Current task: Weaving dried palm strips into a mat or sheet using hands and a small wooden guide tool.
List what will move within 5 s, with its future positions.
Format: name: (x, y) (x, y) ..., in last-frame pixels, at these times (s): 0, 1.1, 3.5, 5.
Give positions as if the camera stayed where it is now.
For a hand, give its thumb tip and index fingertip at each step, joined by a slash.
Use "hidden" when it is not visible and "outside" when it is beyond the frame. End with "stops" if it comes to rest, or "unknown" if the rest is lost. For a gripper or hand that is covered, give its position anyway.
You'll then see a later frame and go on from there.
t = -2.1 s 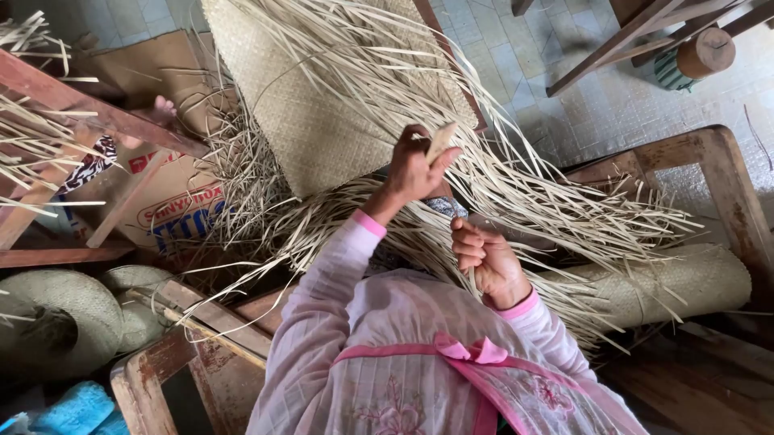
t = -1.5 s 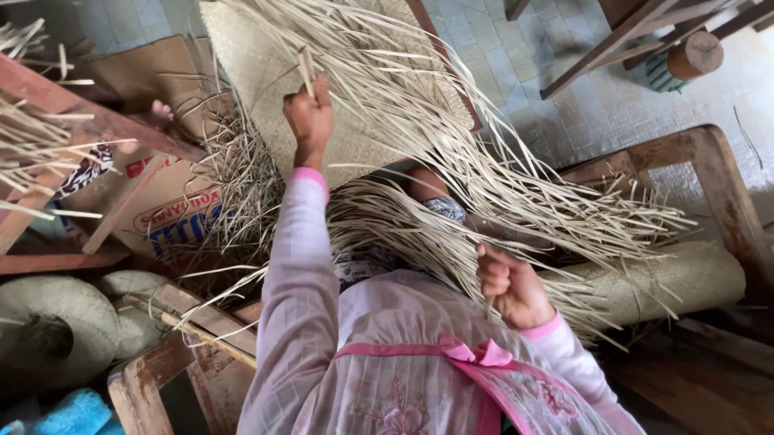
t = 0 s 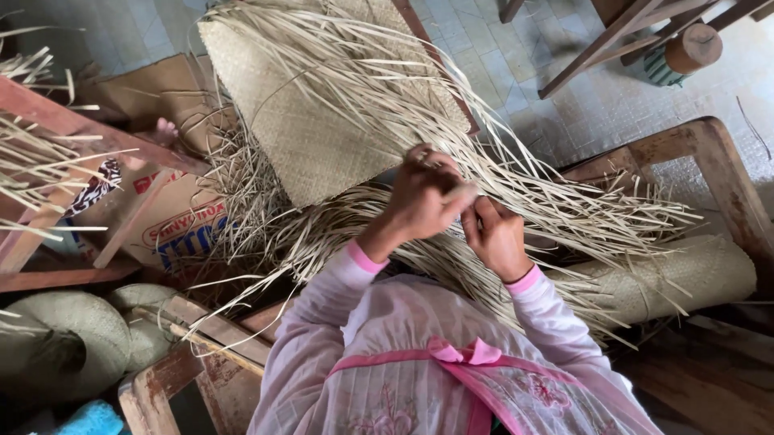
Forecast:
small flat wooden tool: (457, 193) (397, 125) (264, 146) (405, 128)
dried palm strip: (474, 201) (490, 137) hidden (500, 167)
left hand: (474, 187)/(458, 196) (419, 141)/(417, 150) (279, 142)/(286, 167) (424, 120)/(424, 138)
right hand: (468, 209)/(476, 217) (495, 173)/(492, 172) unknown

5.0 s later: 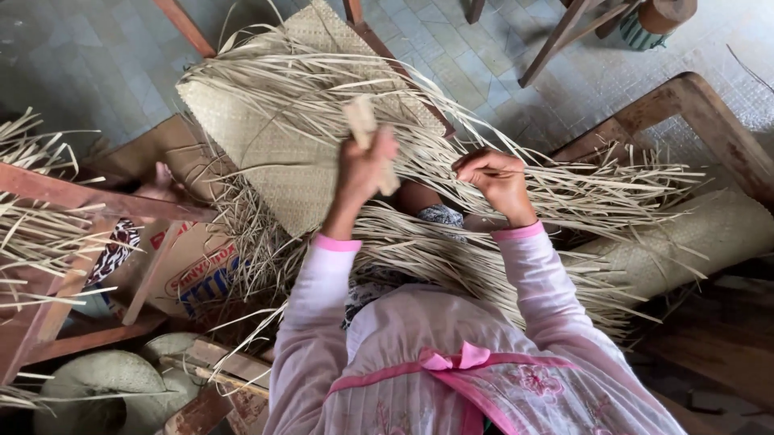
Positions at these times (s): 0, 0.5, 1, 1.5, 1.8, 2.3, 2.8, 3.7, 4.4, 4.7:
small flat wooden tool: (370, 143) (418, 145) (397, 134) (353, 143) (389, 147) (303, 151) (341, 173) (271, 76) (322, 146) (349, 178)
dried palm strip: (466, 163) (482, 174) (519, 187) (498, 152) (439, 174) (443, 176) (502, 152) (615, 162) hidden hidden
left hand: (385, 132)/(391, 149) (435, 134)/(434, 169) (411, 127)/(412, 158) (362, 133)/(367, 161) (399, 135)/(395, 167) (316, 148)/(315, 165) (345, 177)/(353, 171) (284, 57)/(291, 60) (337, 147)/(341, 146) (357, 176)/(358, 170)
right hand: (453, 176)/(460, 176) (435, 180)/(443, 165) (463, 169)/(466, 177) (491, 147)/(487, 128) (426, 164)/(425, 166) (493, 159)/(491, 161) (542, 152)/(545, 150) (709, 183)/(709, 182) (461, 227)/(459, 219) (460, 228)/(461, 222)

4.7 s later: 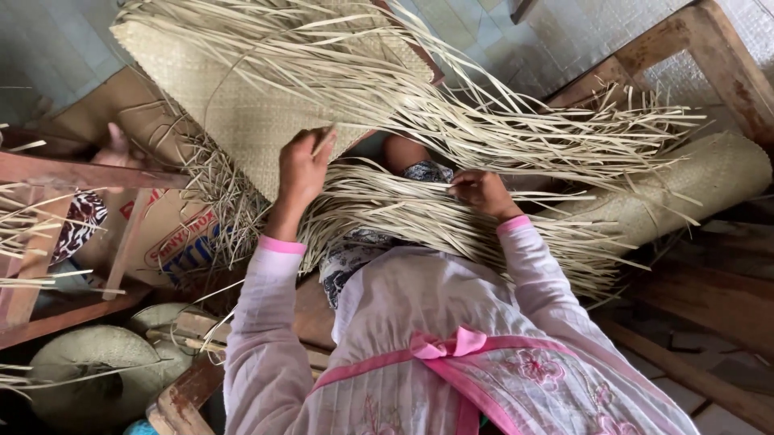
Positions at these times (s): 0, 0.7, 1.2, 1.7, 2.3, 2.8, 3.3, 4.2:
small flat wooden tool: (323, 143) (359, 180) (182, 173) (60, 132) (357, 205) (366, 215) (219, 234) (349, 254)
dried palm strip: (450, 185) (494, 205) (633, 26) (243, 209) (413, 169) (453, 169) (529, 177) (379, 244)
left hand: (332, 141)/(332, 134) (359, 183)/(361, 168) (193, 174)/(197, 192) (64, 130)/(54, 135) (354, 208)/(350, 217) (376, 211)/(376, 220) (225, 236)/(222, 231) (328, 259)/(327, 219)
right hand: (447, 192)/(448, 185) (509, 221)/(507, 209) (735, 183)/(731, 179) (483, 168)/(486, 175) (439, 159)/(430, 158) (421, 170)/(408, 163) (714, 128)/(716, 145) (407, 240)/(394, 233)

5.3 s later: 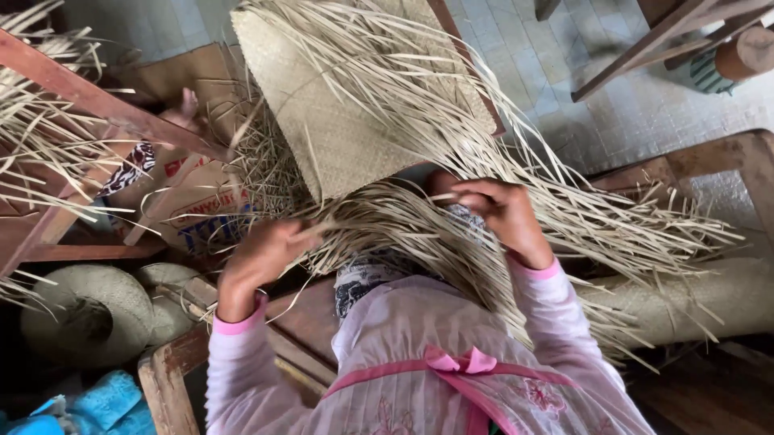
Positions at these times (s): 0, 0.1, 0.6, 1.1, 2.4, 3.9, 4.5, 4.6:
small flat wooden tool: (308, 233) (283, 260) (289, 96) outside (299, 155) (455, 197) (450, 190) (448, 190)
dried palm strip: (393, 208) (382, 224) (362, 190) (351, 129) (400, 183) (447, 211) stops
left hand: (314, 240)/(309, 246) (286, 261)/(285, 275) (299, 98)/(286, 94) outside (321, 154)/(320, 143) (461, 196)/(444, 207) (463, 187)/(442, 204) (461, 188)/(440, 203)
right hand: (458, 203)/(450, 193) (472, 220)/(462, 214) (421, 241)/(412, 244) (450, 233)/(432, 225) (469, 215)/(465, 216) (455, 218)/(456, 228) (446, 214)/(451, 221) (444, 214)/(450, 220)

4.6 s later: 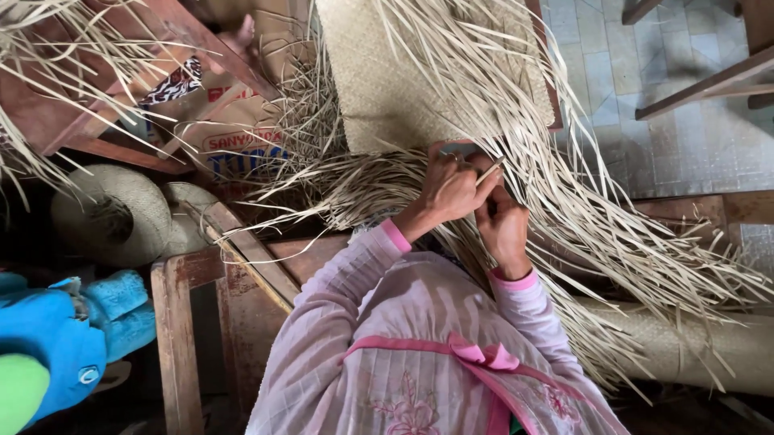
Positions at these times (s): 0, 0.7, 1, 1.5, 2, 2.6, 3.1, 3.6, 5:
small flat wooden tool: (487, 173) (412, 103) (394, 108) (371, 119) (486, 178) (380, 105) (386, 111) (485, 178) (476, 173)
dried palm strip: (481, 193) (450, 176) (458, 152) (458, 153) (496, 189) (444, 181) (443, 152) (486, 196) (481, 198)
left hand: (502, 172)/(474, 185) (427, 109)/(407, 127) (412, 93)/(410, 98) (392, 94)/(395, 86) (502, 174)/(485, 185) (403, 99)/(383, 109) (415, 115)/(410, 131) (496, 183)/(476, 192) (502, 171)/(472, 193)
right hand: (475, 197)/(479, 205) (491, 222)/(487, 228) (509, 212)/(506, 217) (494, 185)/(486, 187) (490, 191)/(487, 197) (511, 231)/(507, 238) (493, 189)/(493, 205) (475, 204)/(477, 212) (476, 210)/(475, 210)

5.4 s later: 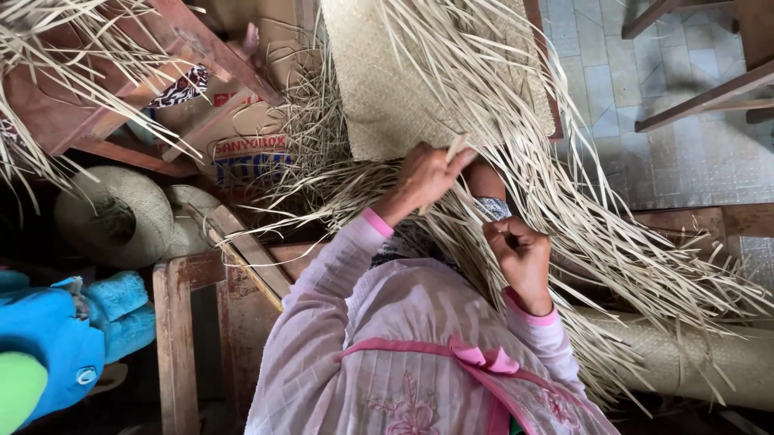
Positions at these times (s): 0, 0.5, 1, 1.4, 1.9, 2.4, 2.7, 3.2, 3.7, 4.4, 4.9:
small flat wooden tool: (450, 157) (388, 108) (472, 161) (474, 163) (384, 99) (473, 228) (478, 217) (425, 146) (363, 97) (489, 161) (371, 75)
dried palm strip: (472, 199) (480, 205) (476, 192) (467, 199) (440, 181) (483, 237) (483, 243) (461, 205) (460, 222) (483, 195) (450, 178)
left hand: (469, 149)/(449, 176) (403, 100)/(393, 125) (484, 158)/(461, 177) (487, 164)/(463, 187) (397, 96)/(387, 113) (494, 225)/(486, 221) (498, 219)/(490, 218) (447, 137)/(436, 136) (389, 86)/(370, 90) (502, 168)/(478, 174) (387, 66)/(370, 69)
right hand: (490, 228)/(487, 232) (562, 264)/(560, 266) (498, 218)/(505, 200) (471, 212)/(467, 212) (514, 245)/(509, 243) (492, 223)/(487, 227) (487, 228)/(494, 241) (486, 246)/(477, 248) (532, 300)/(525, 307) (478, 208)/(473, 217) (531, 253)/(525, 253)

